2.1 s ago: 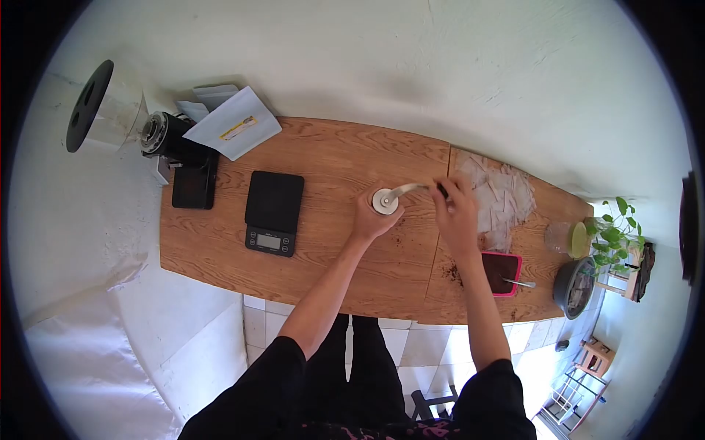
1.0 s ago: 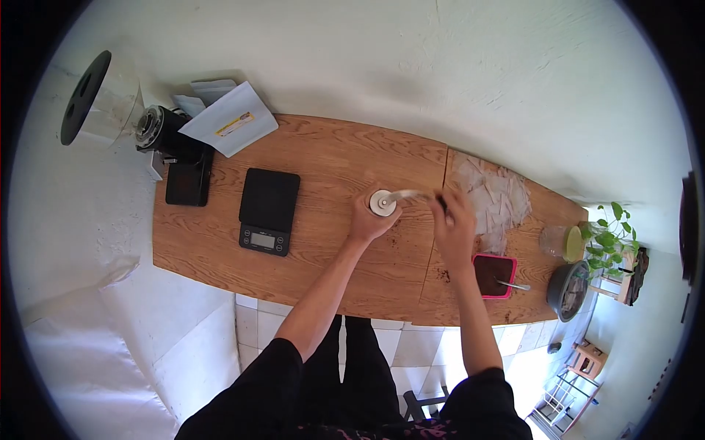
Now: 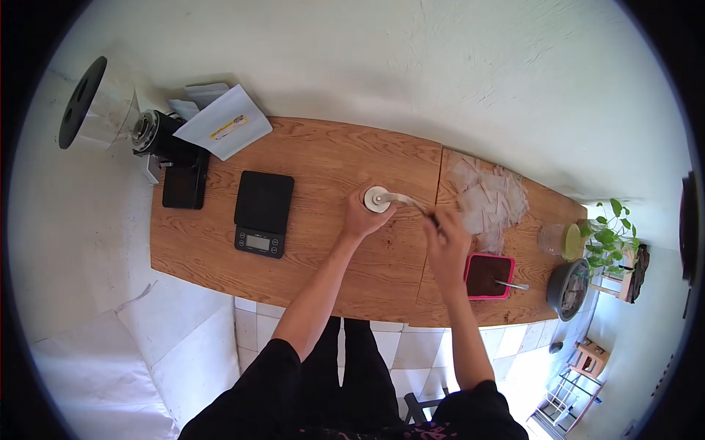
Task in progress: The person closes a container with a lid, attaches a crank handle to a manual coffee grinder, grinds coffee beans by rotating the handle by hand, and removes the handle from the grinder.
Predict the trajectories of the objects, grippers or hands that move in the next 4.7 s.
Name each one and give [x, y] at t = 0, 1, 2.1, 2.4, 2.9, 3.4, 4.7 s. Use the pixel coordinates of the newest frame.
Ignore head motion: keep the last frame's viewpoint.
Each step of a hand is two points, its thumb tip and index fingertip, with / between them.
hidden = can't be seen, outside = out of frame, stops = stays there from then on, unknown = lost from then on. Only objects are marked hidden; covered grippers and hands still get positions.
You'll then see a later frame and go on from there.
manual coffee grinder body: [376, 201] [376, 202] [376, 203] [376, 203] [376, 204] [375, 204] [391, 240]
metal crank handle with black knob: [409, 200] [406, 183] [409, 200] [384, 226] [371, 170] [377, 226] [425, 243]
round silver grinder lid: [377, 199] [377, 200] [378, 202] [377, 202] [376, 202] [376, 203] [393, 238]
left hand: [393, 203]/[385, 197] [392, 201]/[385, 195] [393, 203]/[386, 196] [395, 203]/[386, 197] [395, 204]/[386, 195] [394, 204]/[385, 199] [411, 247]/[404, 232]
right hand: [424, 221]/[430, 211] [426, 185]/[430, 175] [426, 219]/[429, 208] [368, 266]/[369, 255] [376, 140]/[377, 134] [348, 267]/[350, 255] [436, 248]/[438, 254]

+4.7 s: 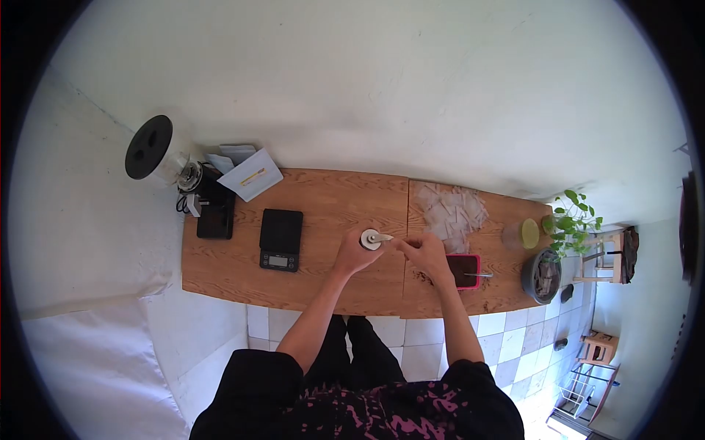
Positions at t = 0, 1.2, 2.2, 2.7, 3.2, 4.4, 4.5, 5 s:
manual coffee grinder body: [370, 240] [380, 276] [379, 256] [426, 279] [376, 242] [413, 273] [413, 266] [379, 250]
metal crank handle with black knob: [391, 239] [380, 236] [408, 233] [421, 270] [407, 254] [392, 250] [406, 250] [403, 225]
round silver grinder lid: [371, 239] [382, 273] [379, 253] [427, 278] [377, 239] [416, 272] [415, 263] [379, 247]
left hand: [384, 243]/[377, 234] [391, 278]/[384, 268] [398, 261]/[388, 250] [430, 246]/[417, 242] [397, 247]/[385, 237] [425, 262]/[414, 253] [419, 270]/[413, 259] [403, 262]/[388, 246]
right hand: [397, 239]/[402, 246] [383, 187]/[399, 200] [423, 216]/[437, 226] [398, 257]/[415, 260] [417, 268]/[426, 269] [369, 237]/[386, 238] [390, 208]/[407, 212] [412, 210]/[431, 214]

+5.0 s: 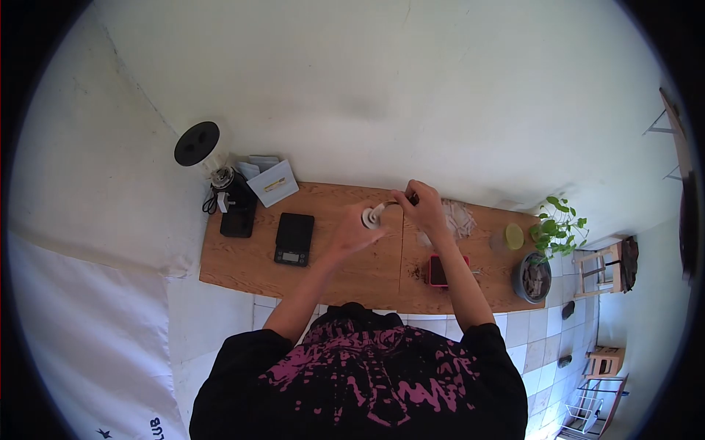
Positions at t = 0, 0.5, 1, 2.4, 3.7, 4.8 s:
manual coffee grinder body: [371, 220] [392, 235] [350, 188] [390, 222] [356, 190] [357, 193]
metal crank handle with black knob: [389, 203] [369, 199] [369, 190] [392, 191] [367, 194] [368, 196]
round silver grinder lid: [371, 218] [361, 202] [350, 186] [391, 220] [357, 187] [358, 191]
left hand: [389, 229]/[378, 218] [403, 228]/[396, 225] [366, 190]/[358, 185] [403, 228]/[396, 219] [367, 190]/[358, 186] [369, 196]/[361, 189]
right hand: [395, 192]/[409, 196] [346, 187]/[367, 193] [377, 197]/[389, 205] [388, 158]/[401, 167] [362, 207]/[377, 212] [362, 209]/[383, 213]

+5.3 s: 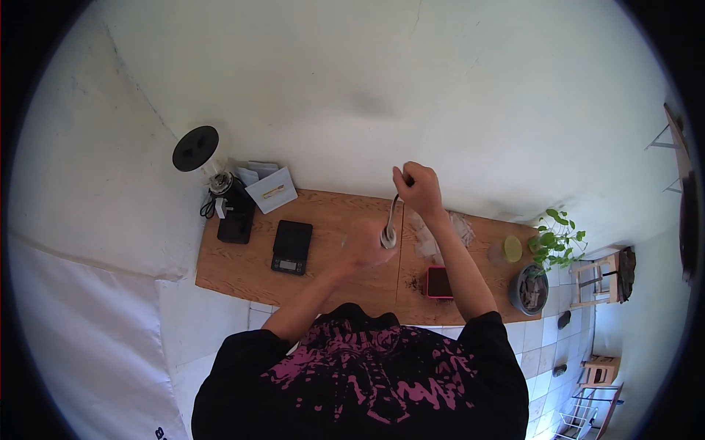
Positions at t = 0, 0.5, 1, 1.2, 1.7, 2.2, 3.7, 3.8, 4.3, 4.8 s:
manual coffee grinder body: [387, 239] [360, 208] [387, 246] [366, 228] [358, 230] [352, 244] [350, 254] [349, 255] stops
metal crank handle with black knob: [393, 206] [370, 213] [387, 213] [386, 216] [379, 230] [382, 236] [383, 260] stops
round silver grinder lid: [389, 236] [361, 206] [388, 244] [366, 226] [359, 228] [353, 242] [352, 251] [351, 252] [356, 252] [363, 250]
left hand: [394, 241]/[390, 235] [371, 211]/[364, 204] [395, 249]/[388, 245] [379, 232]/[372, 229] [374, 242]/[366, 226] [359, 257]/[361, 241] [357, 260]/[352, 243] [357, 261]/[354, 247] [360, 266]/[360, 251] [359, 270]/[355, 253]
right hand: [395, 170]/[410, 181] [367, 226]/[383, 231] [382, 182]/[395, 190] [392, 204]/[402, 209] [384, 234]/[385, 230] [385, 237]/[386, 236] [381, 266]/[388, 262] [377, 261]/[385, 255] [353, 257]/[360, 242] [361, 255]/[371, 238]

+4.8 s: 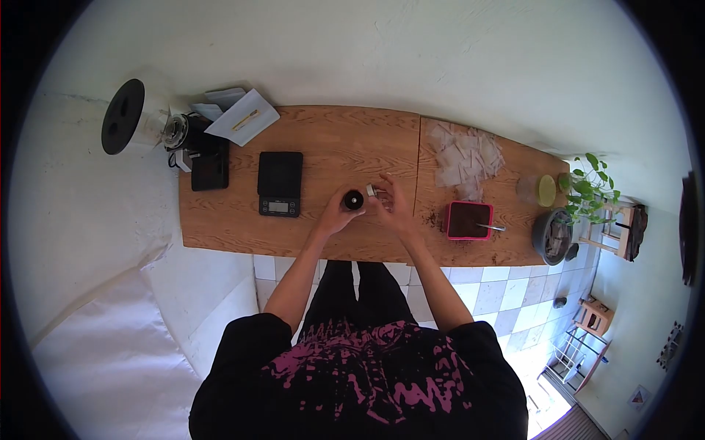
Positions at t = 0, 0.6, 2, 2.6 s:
manual coffee grinder body: [352, 200] [354, 198] [426, 259] [476, 284]
round silver grinder lid: [371, 191] [366, 197] [440, 259] [489, 282]
left hand: [366, 213]/[360, 190] [365, 211]/[357, 185] [431, 274]/[430, 245] [477, 297]/[477, 268]
right hand: [369, 199]/[382, 174] [362, 207]/[370, 177] [437, 277]/[445, 251] [485, 298]/[494, 280]

